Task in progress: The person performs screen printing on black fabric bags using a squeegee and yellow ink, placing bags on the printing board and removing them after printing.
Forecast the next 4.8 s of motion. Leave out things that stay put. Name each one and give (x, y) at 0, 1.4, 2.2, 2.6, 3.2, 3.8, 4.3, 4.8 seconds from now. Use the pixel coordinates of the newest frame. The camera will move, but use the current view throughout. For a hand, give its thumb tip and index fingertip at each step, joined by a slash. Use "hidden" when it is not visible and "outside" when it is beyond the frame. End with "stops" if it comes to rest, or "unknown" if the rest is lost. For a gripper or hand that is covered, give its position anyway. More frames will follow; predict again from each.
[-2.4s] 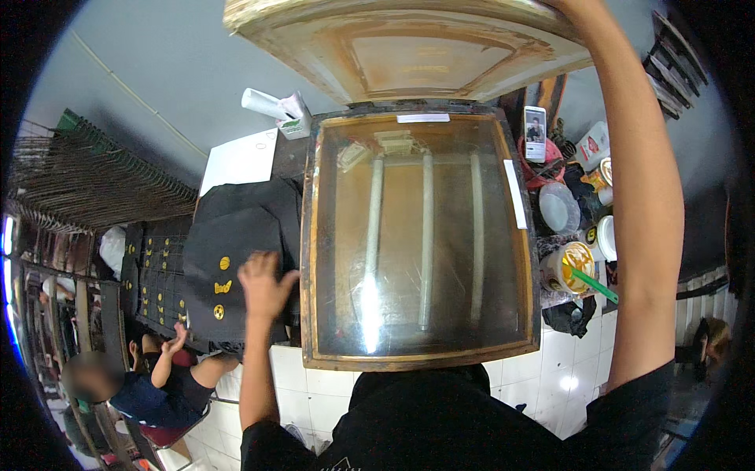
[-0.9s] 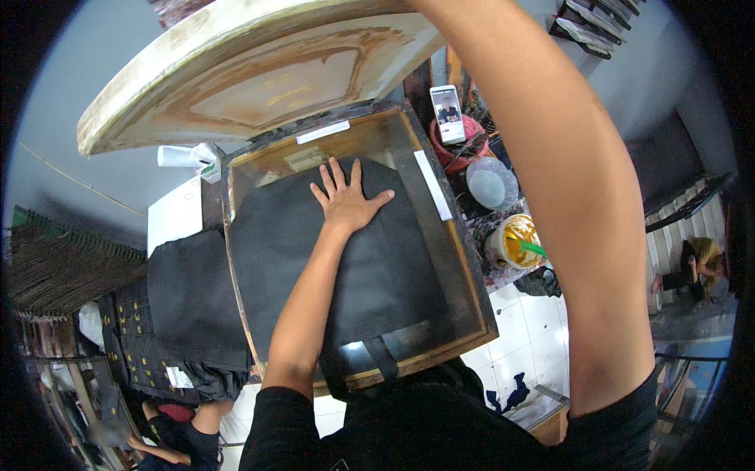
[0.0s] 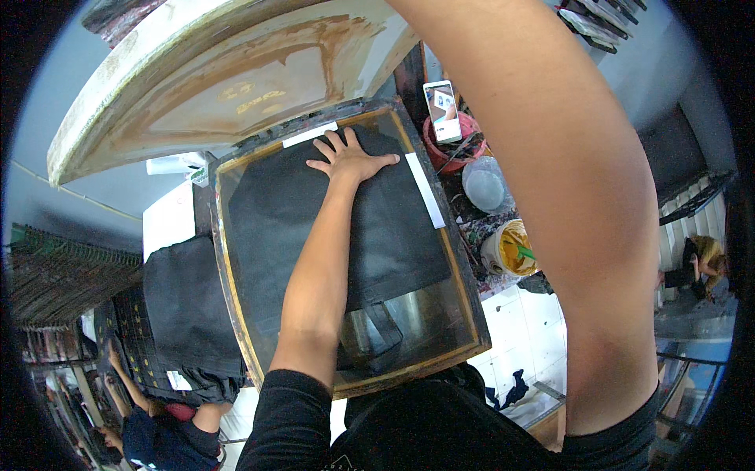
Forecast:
wooden screen printing frame: (242, 85) (325, 224) (320, 230) (320, 230) (301, 239) (238, 85) (244, 74) (256, 74)
squeegee: hidden (301, 233) (305, 179) (310, 249) (315, 311) hidden hidden hidden
black fabric bag: (334, 230) hidden hidden hidden hidden (293, 257) (173, 352) (140, 418)
left hand: (399, 161)/(344, 130) (328, 347)/(333, 359) (274, 252)/(270, 234) (296, 268)/(287, 250) (298, 352)/(224, 332) (231, 312)/(224, 313) (235, 331)/(209, 314) (218, 332)/(225, 333)
right hand: outside (320, 234)/(317, 220) (311, 185)/(318, 165) (335, 253)/(339, 234) (354, 311)/(339, 296) outside outside outside

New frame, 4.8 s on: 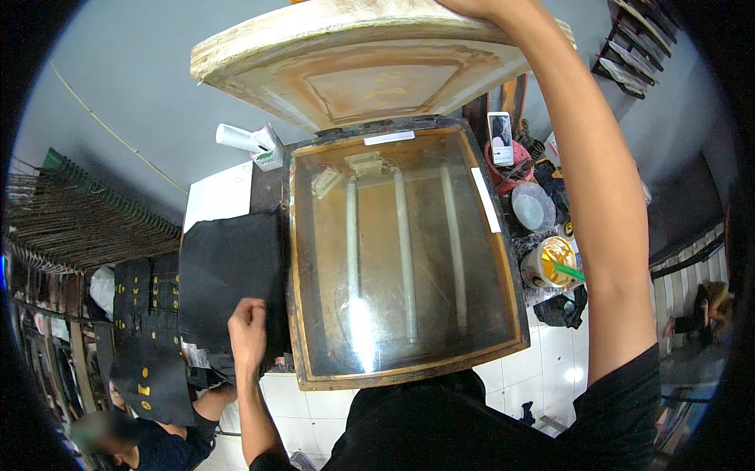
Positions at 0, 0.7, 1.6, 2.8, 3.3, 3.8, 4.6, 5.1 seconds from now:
wooden screen printing frame: (377, 68) (373, 69) (360, 70) (401, 219) (396, 220) (396, 220) (395, 177) (371, 77)
squeegee: hidden hidden hidden (382, 160) (382, 172) (386, 254) (387, 120) hidden
black fabric bag: (232, 283) (400, 239) (406, 216) hidden hidden hidden (408, 243) (301, 264)
left hand: (266, 304)/(271, 308) (436, 192)/(424, 181) (453, 176)/(415, 143) (369, 339)/(377, 338) (358, 292)/(367, 286) (371, 267)/(367, 248) (320, 252)/(254, 219) (222, 312)/(217, 315)
right hand: outside outside outside (389, 160)/(387, 140) (384, 179)/(396, 162) (407, 259)/(413, 241) (427, 129)/(430, 104) outside

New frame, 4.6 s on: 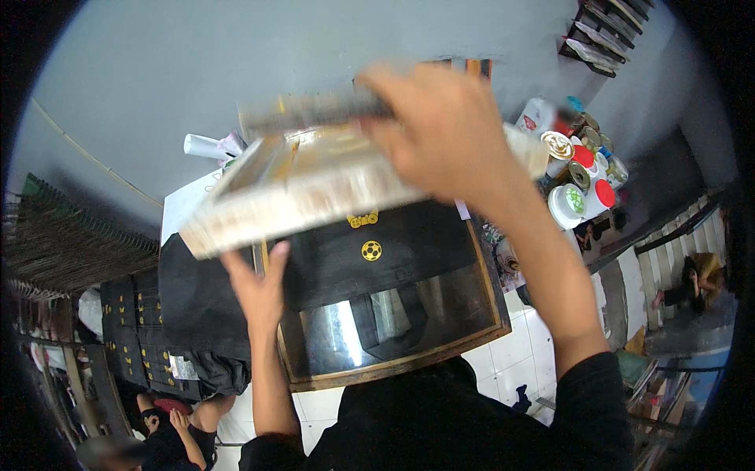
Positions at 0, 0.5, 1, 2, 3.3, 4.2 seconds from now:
wooden screen printing frame: (354, 171) (328, 74) (322, 67) (328, 70) (340, 57) (366, 211)
squeegee: (336, 115) hidden hidden hidden hidden (371, 260)
black fabric bag: (366, 235) (275, 265) (194, 324) (111, 395) hidden hidden
black fabric bag: (206, 294) (206, 294) (206, 294) (234, 287) (367, 221) hidden
left hand: (289, 251)/(224, 224) (205, 319)/(200, 323) (265, 324)/(250, 302) (272, 336)/(283, 325) (430, 172)/(383, 137) (342, 327)/(350, 332)
right hand: (377, 120)/(379, 95) outside outside outside outside (399, 266)/(401, 244)

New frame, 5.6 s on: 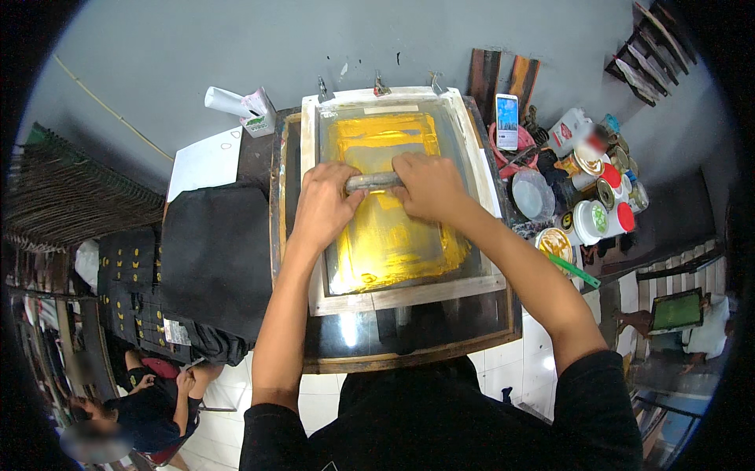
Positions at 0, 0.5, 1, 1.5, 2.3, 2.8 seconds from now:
wooden screen printing frame: (395, 198) (395, 198) (399, 171) (388, 32) (390, 35) (393, 38)
squeegee: (377, 181) (401, 270) (406, 123) hidden hidden hidden
black fabric bag: hidden hidden (407, 246) (267, 245) (144, 335) (144, 335)
black fabric bag: (215, 259) (215, 259) (215, 259) (215, 255) (215, 248) (279, 249)
left hand: (362, 193)/(356, 175) (374, 306)/(355, 260) (323, 231)/(241, 198) (185, 286)/(180, 286) (259, 263)/(244, 260) (334, 245)/(321, 254)
right hand: (395, 191)/(403, 174) (421, 276)/(421, 266) (454, 151)/(456, 110) outside outside outside

